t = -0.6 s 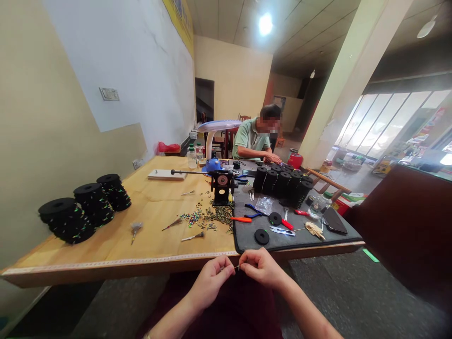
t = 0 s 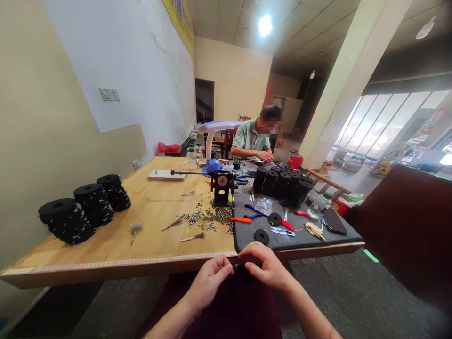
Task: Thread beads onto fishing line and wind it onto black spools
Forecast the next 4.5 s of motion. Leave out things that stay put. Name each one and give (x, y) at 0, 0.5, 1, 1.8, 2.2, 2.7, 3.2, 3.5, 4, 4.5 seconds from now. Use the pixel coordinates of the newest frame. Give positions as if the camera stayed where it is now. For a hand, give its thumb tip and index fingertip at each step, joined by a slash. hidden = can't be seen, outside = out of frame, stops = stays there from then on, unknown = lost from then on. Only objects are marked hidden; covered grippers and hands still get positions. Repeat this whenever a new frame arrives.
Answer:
black foam spool: (262, 236) (262, 236) (262, 236) (262, 236) (262, 236) (262, 236) (262, 236) (262, 236) (262, 237) (248, 252)
beaded fishing line: (236, 266) (235, 267) (233, 269) (234, 270) (234, 270) (231, 271) (233, 271) (228, 270) (225, 283) hidden
left hand: (235, 264)/(231, 275) (234, 265)/(231, 276) (235, 265)/(230, 276) (235, 265)/(231, 276) (235, 266)/(230, 276) (229, 256)/(233, 273) (236, 269)/(230, 279) (232, 270)/(226, 279) (219, 290)/(217, 295) (223, 286)/(227, 273)
right hand: (247, 266)/(240, 261) (240, 265)/(243, 271) (239, 271)/(235, 268) (240, 270)/(237, 272) (240, 270)/(237, 273) (238, 268)/(237, 273) (239, 269)/(237, 274) (253, 248)/(250, 247) (263, 235)/(268, 237) (253, 243)/(253, 238)

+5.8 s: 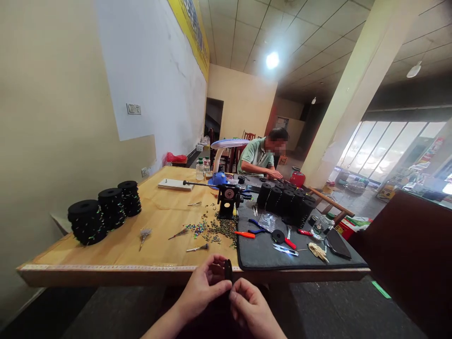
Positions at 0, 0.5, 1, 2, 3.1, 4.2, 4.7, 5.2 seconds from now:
black foam spool: (228, 272) (227, 299) (227, 306) (232, 304) (235, 298) hidden hidden hidden
left hand: (230, 284)/(227, 264) (225, 310)/(228, 297) (222, 305)/(228, 298) (236, 296)/(226, 299) (233, 302)/(234, 286) (235, 302)/(236, 288) (235, 306)/(236, 293) (234, 301)/(235, 299)
right hand: (229, 292)/(234, 300) (236, 293)/(236, 298) (237, 294)/(232, 297) (233, 307)/(230, 302) (241, 287)/(237, 294) (238, 291)/(236, 297) (236, 295)/(234, 302) (234, 296)/(234, 304)

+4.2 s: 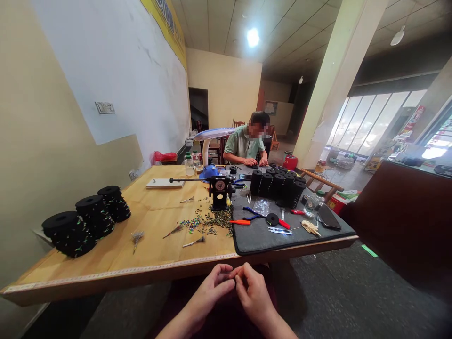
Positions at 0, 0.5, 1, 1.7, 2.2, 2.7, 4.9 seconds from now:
left hand: (233, 286)/(234, 273) (233, 289)/(234, 277) (232, 285)/(234, 283) (233, 281)/(232, 283) (234, 281)/(233, 280) (233, 282)/(231, 279) (185, 286)/(187, 282)
right hand: (235, 276)/(234, 281) (234, 279)/(233, 286) (232, 280)/(233, 288) (232, 277)/(235, 285) (235, 275)/(236, 284) (230, 276)/(233, 284) (200, 228)/(198, 228)

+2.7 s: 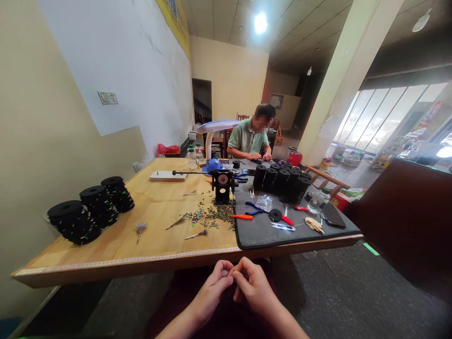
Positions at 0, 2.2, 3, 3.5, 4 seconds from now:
left hand: (235, 276)/(233, 273) (187, 278)/(189, 273) (189, 281)/(191, 269) (188, 283)/(192, 271) (190, 285)/(192, 273)
right hand: (232, 270)/(235, 278) (203, 220)/(201, 221) (200, 269)/(202, 276) (199, 271)/(200, 278) (200, 274)/(201, 281)

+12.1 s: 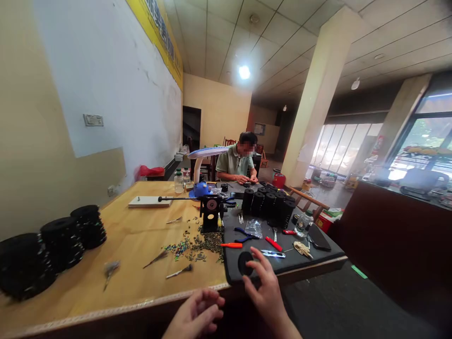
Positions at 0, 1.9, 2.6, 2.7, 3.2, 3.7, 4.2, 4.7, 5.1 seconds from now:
black foam spool: (245, 263) (256, 261) stops
thin bundle of wire bead threaders: (157, 258) (157, 258) (157, 258) (157, 258) (157, 258) (157, 258) (157, 258) (160, 288) (190, 322)
left hand: (220, 303)/(219, 298) (109, 330)/(109, 332) (199, 328)/outside (202, 332)/outside outside (200, 336)/(204, 333) (154, 265)/(158, 253) (163, 282)/(161, 286) (194, 329)/outside
right hand: (248, 276)/(245, 267) (257, 258)/(258, 253) (202, 310)/(198, 317) (203, 306)/(200, 314) (212, 286)/(213, 294) (211, 288)/(214, 299) (203, 320)/(211, 330) (206, 320)/(211, 330) (196, 325)/(202, 334)

